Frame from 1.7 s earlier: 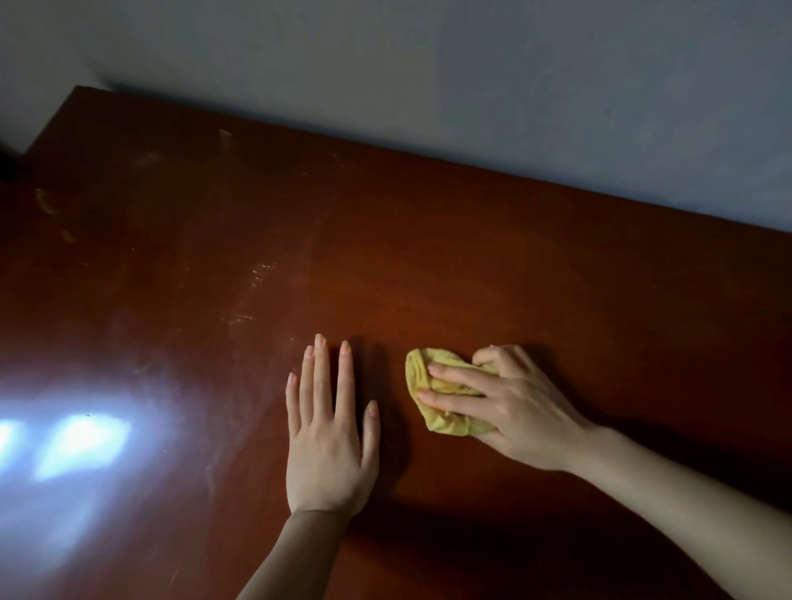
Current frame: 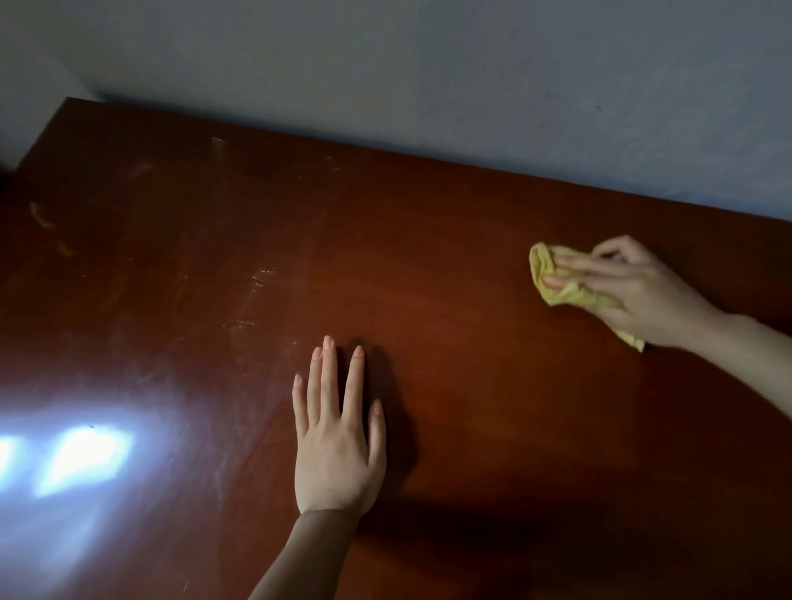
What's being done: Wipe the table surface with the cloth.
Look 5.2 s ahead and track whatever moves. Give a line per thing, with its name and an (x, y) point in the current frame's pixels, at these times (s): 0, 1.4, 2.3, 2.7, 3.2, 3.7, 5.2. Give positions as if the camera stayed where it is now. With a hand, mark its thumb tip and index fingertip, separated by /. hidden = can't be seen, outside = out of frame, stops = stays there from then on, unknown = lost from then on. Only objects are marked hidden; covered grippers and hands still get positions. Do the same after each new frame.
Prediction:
yellow cloth: (577, 285) outside outside outside outside hidden (606, 534)
left hand: (370, 394)/(347, 343) outside outside outside outside unknown
right hand: (603, 322)/(577, 291) outside outside outside outside unknown

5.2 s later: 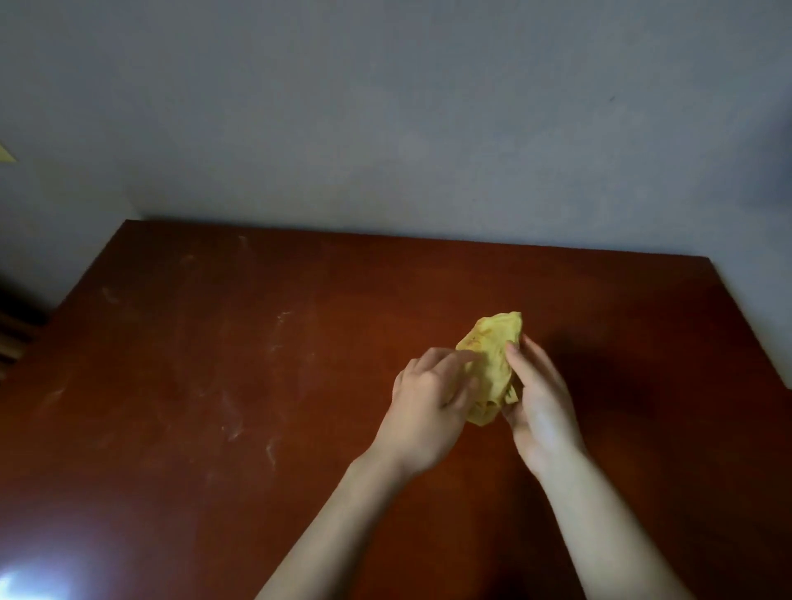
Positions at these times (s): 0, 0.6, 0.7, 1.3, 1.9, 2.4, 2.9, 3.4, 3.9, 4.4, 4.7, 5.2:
yellow cloth: (490, 364) (299, 356) (299, 370) (348, 371) (344, 373) (184, 484) (266, 514) (357, 343) (242, 401) (266, 476) (330, 377) (306, 296)
left hand: (474, 371)/(481, 348) (262, 355)/(290, 335) (266, 361)/(295, 342) (286, 373)/(306, 358) (221, 408)/(246, 387) (123, 454)/(164, 406) (191, 464)/(218, 401) (223, 433)/(215, 360) (183, 441)/(186, 366) (227, 422)/(231, 338) (239, 403)/(236, 319) (238, 402)/(221, 315)
right hand: (500, 343)/(501, 323) (308, 336)/(333, 334) (308, 346)/(329, 343) (344, 362)/(357, 347) (335, 389)/(337, 361) (163, 514)/(160, 474) (259, 547)/(253, 506) (353, 359)/(352, 333) (222, 418)/(216, 396) (264, 505)/(245, 475) (339, 401)/(321, 377) (294, 304)/(294, 283)

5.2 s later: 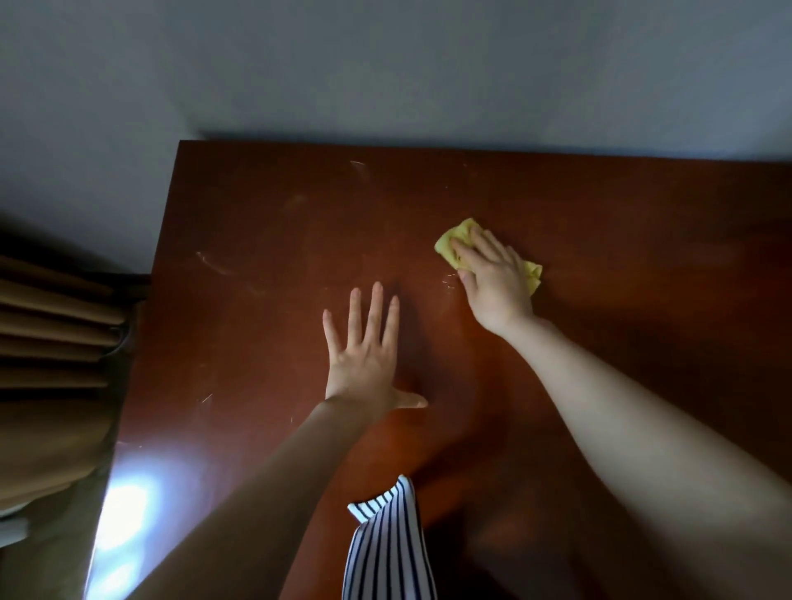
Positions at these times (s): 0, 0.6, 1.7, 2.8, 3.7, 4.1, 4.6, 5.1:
yellow cloth: (476, 254) (483, 428) (461, 170) (557, 182) (461, 325) (437, 456) (415, 587) (628, 509)
left hand: (428, 397)/(388, 293) (423, 387)/(416, 276) (429, 380)/(434, 270) (434, 380)/(439, 270) (420, 439)/(413, 331) (328, 545)/(344, 425) outside/(412, 495) (436, 538)/(475, 430)
right hand: (464, 266)/(454, 236) (496, 453)/(454, 437) (457, 174)/(443, 153) (564, 197)/(551, 179) (459, 342)/(438, 314) (430, 478)/(422, 439) outside/(400, 590) (620, 537)/(624, 501)

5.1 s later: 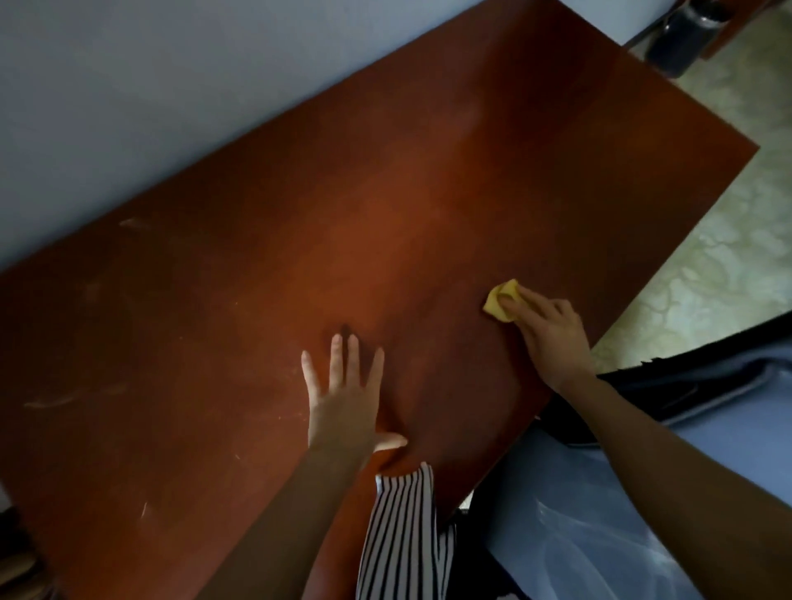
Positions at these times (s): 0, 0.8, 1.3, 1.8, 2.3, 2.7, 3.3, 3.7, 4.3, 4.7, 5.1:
yellow cloth: (510, 303) (409, 472) outside (408, 423) (268, 594) outside (312, 484) outside (363, 571) (388, 446) (225, 518)
left hand: (410, 430)/(376, 336) outside/(285, 552) outside outside outside outside outside outside outside outside outside
right hand: (520, 324)/(504, 301) (410, 495)/(395, 458) outside (422, 441)/(402, 413) outside outside (311, 505)/(301, 471) outside (394, 585)/(356, 577) (404, 459)/(386, 432) (235, 534)/(202, 507)

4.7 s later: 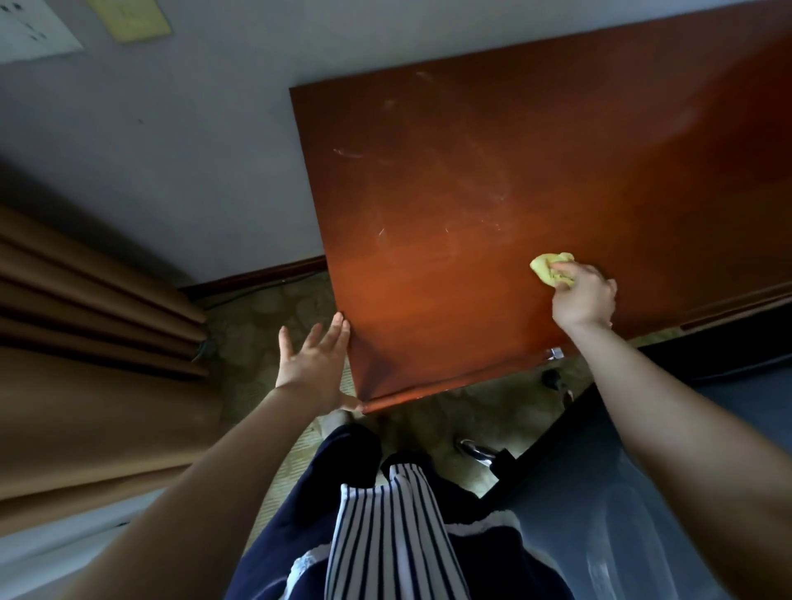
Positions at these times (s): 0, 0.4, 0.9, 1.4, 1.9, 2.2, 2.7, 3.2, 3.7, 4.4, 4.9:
yellow cloth: (557, 271) (430, 258) (380, 365) (539, 321) (497, 287) (404, 315) (445, 328) (520, 212) (457, 213) (511, 190) (456, 171)
left hand: (366, 405)/(343, 314) (364, 409)/(343, 314) (361, 410)/(325, 326) (372, 399)/(344, 324) (375, 382)/(348, 322) (364, 359)/(337, 287) (380, 320)/(350, 244) (396, 329)/(343, 254) stops
right hand: (569, 282)/(558, 263) (434, 269)/(418, 246) (391, 382)/(361, 371) (557, 348)/(536, 322) (498, 303)/(486, 274) (406, 335)/(388, 317) (460, 361)/(441, 333) (538, 229)/(521, 214) (462, 232)/(450, 217) (527, 202)/(512, 193) (458, 176)/(445, 164)

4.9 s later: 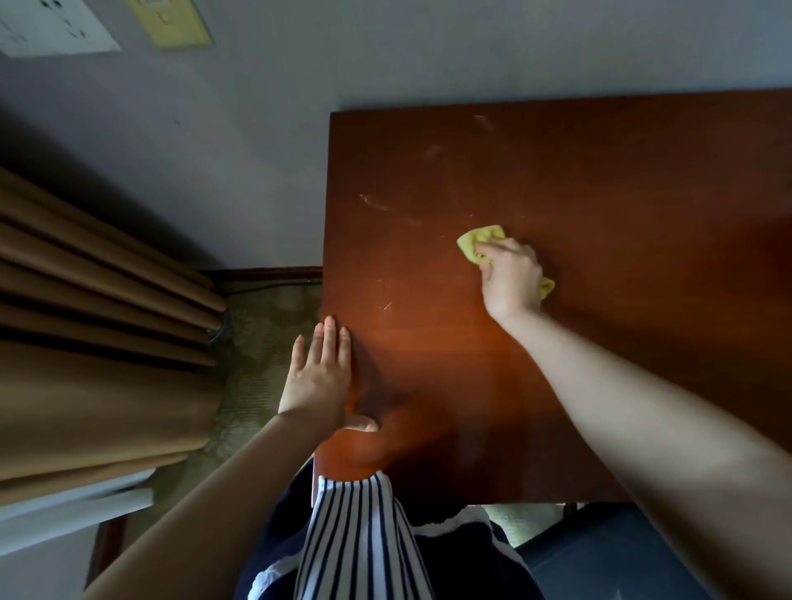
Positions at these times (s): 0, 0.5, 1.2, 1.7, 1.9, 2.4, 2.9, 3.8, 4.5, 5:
yellow cloth: (490, 250) (392, 357) (366, 269) (342, 336) (361, 409) (465, 344) (430, 229) (451, 353) (397, 211) (359, 192)
left hand: (378, 425)/(340, 320) (372, 424)/(340, 322) (297, 392)/(286, 336) (276, 368)/(281, 317) (327, 359)/(314, 304) (376, 369)/(334, 284) (376, 365)/(334, 279) (380, 333)/(336, 271) (363, 303)/(342, 224) (342, 276)/(322, 226)
right hand: (491, 257)/(480, 238) (398, 372)/(371, 363) (386, 278)/(358, 270) (357, 350)/(326, 346) (369, 427)/(341, 429) (497, 364)/(455, 355) (449, 238)/(420, 227) (476, 368)/(431, 361) (414, 222)/(389, 209) (365, 205)/(350, 195)

